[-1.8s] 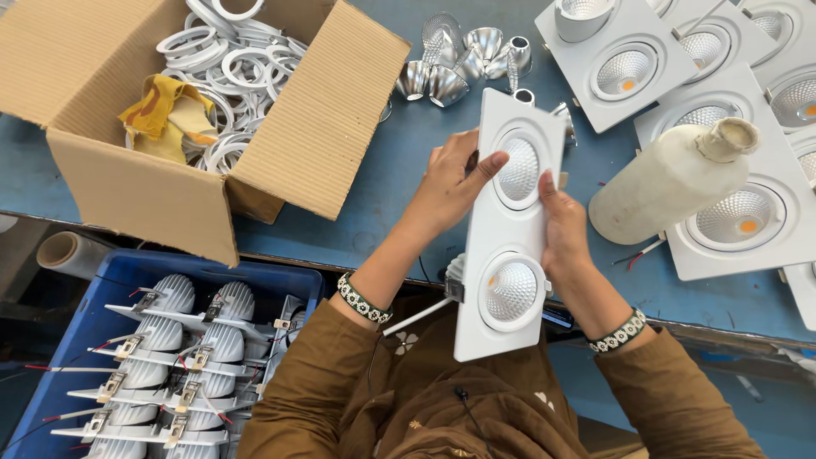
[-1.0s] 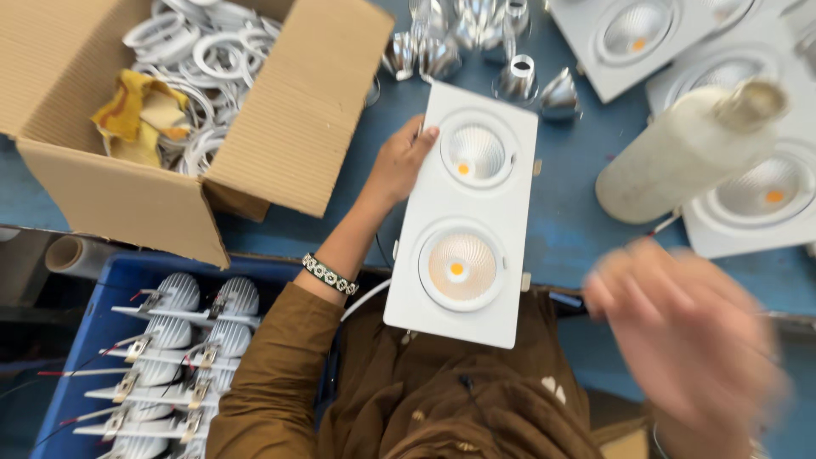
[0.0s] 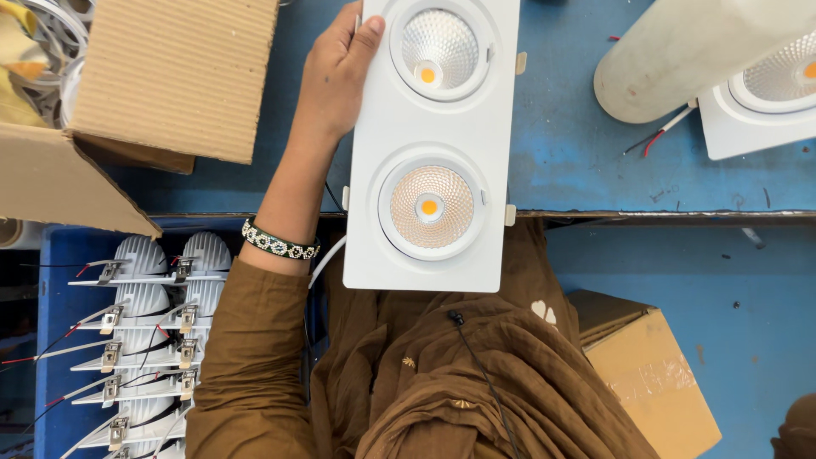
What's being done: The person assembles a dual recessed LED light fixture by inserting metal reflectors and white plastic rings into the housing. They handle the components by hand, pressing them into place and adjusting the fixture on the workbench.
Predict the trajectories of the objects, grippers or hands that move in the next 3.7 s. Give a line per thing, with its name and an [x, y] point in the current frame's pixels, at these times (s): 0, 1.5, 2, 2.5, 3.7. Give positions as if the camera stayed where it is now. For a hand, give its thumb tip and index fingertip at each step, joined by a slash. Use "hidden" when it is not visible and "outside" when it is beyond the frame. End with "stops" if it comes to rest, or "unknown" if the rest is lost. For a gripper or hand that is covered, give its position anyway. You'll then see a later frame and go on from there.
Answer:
white dual LED light fixture: [433, 128] [429, 123] [435, 127] [437, 127] [398, 150]
left hand: [376, 21]/[386, 8] [374, 17]/[378, 2] [377, 15]/[381, 7] [378, 12]/outside [290, 108]/[313, 100]
right hand: [700, 458]/[698, 387] [581, 127]/[580, 121] [528, 74]/[492, 74] [505, 69]/[489, 47] [505, 237]/[494, 171]

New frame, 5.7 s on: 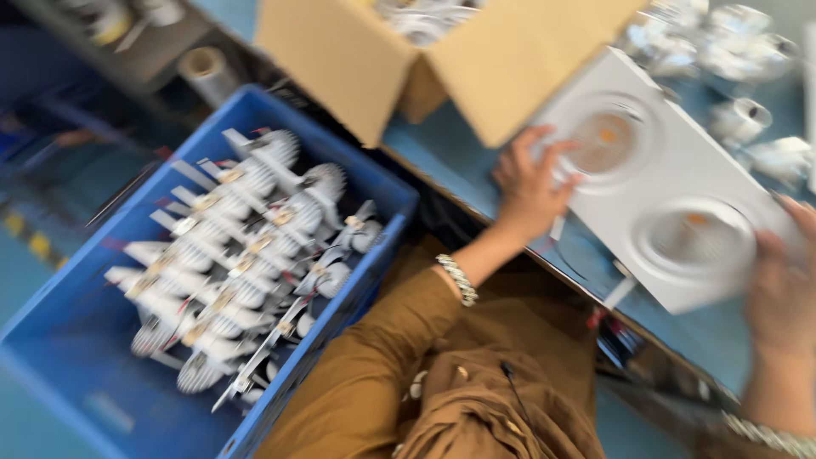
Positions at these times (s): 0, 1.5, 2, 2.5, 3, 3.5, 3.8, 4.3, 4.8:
white dual LED light fixture: [648, 187] [671, 174] [671, 174] [671, 174] [671, 174] [671, 174] [681, 187] [685, 181] [691, 198]
left hand: [579, 183]/[576, 146] [590, 187]/[569, 185] [574, 177]/[565, 172] [572, 172]/[565, 169] [560, 172]/[566, 171] [635, 146]/[642, 132] [670, 126]/[687, 113] [657, 131]/[689, 106] [650, 97]/[639, 93]
right hand: [762, 235]/[791, 216] [760, 322]/[762, 320] [761, 324]/[765, 322] [772, 328]/[777, 327] [757, 329]/[757, 328] [765, 232]/[787, 222] [681, 152]/[747, 98] [687, 153]/[750, 99] [713, 135]/[738, 157]

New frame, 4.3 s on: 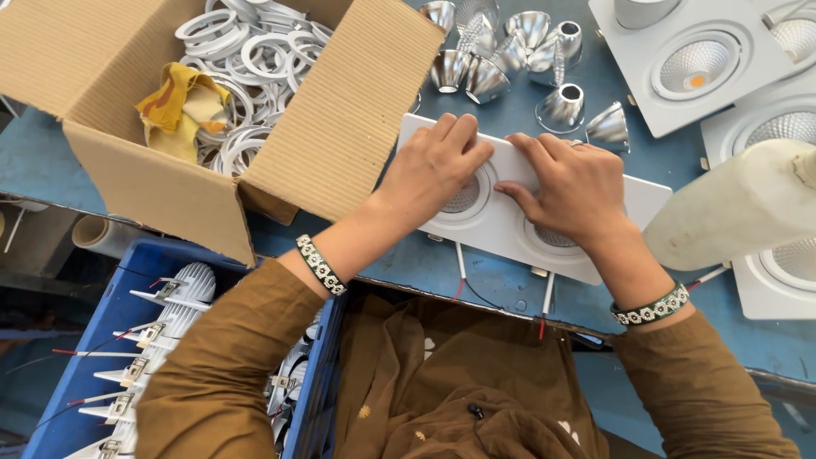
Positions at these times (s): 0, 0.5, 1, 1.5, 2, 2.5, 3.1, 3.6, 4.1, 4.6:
white dual LED light fixture: [510, 207] [518, 220] [523, 223] [519, 228] [520, 227] [520, 228] [516, 231] [511, 224] [525, 217] [533, 209]
left hand: [470, 178]/[478, 155] [443, 162]/[441, 157] [441, 214]/[445, 189] [438, 219]/[441, 194] [436, 218]/[441, 195] [434, 218]/[439, 197] [432, 216]/[440, 198] [432, 198]/[438, 182] [448, 211]/[431, 179] [480, 233]/[448, 189]
right hand: [495, 189]/[514, 139] [504, 171]/[531, 180] [480, 231]/[503, 212] [469, 237]/[486, 218] [469, 239]/[470, 222] [453, 255]/[466, 234] [443, 269]/[467, 263] [516, 217]/[538, 197] [509, 192]/[526, 169] [502, 185]/[522, 159]

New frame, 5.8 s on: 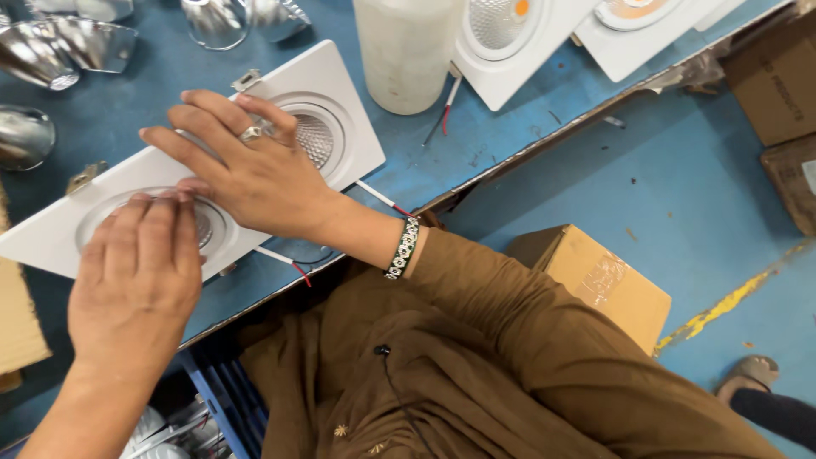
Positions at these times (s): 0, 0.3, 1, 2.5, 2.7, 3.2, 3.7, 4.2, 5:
white dual LED light fixture: [227, 182] [236, 187] [240, 179] [216, 208] [222, 214] [208, 230] [197, 230] [192, 221] [210, 205]
left hand: [176, 235]/[177, 194] [193, 243]/[173, 210] [138, 237]/[109, 217] [104, 272]/[108, 229] [106, 277]/[112, 227] [144, 266]/outside [131, 256]/[42, 237] [118, 244]/[40, 230] [72, 228]/[119, 208]
right hand: [177, 186]/[152, 131] [187, 186]/[152, 134] [194, 176]/[151, 129] [173, 209]/[167, 157] [176, 213]/[167, 161] [163, 249]/[120, 193] [149, 237]/[110, 199] [144, 226]/[117, 190] [113, 193]/[164, 170]

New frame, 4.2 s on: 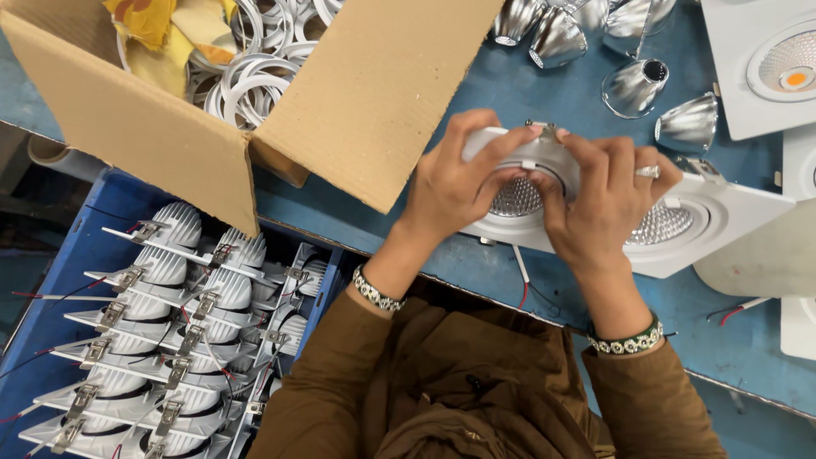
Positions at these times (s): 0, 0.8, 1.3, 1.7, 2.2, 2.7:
left hand: [521, 168]/[529, 128] [496, 127]/[505, 133] [491, 127]/[495, 134] [478, 156]/[463, 124] [512, 168]/[501, 147] [504, 161]/[499, 151]
right hand: [533, 168]/[562, 138] [546, 133]/[579, 147] [543, 135]/[572, 149] [550, 157]/[573, 130] [529, 174]/[535, 162] [531, 168]/[538, 166]

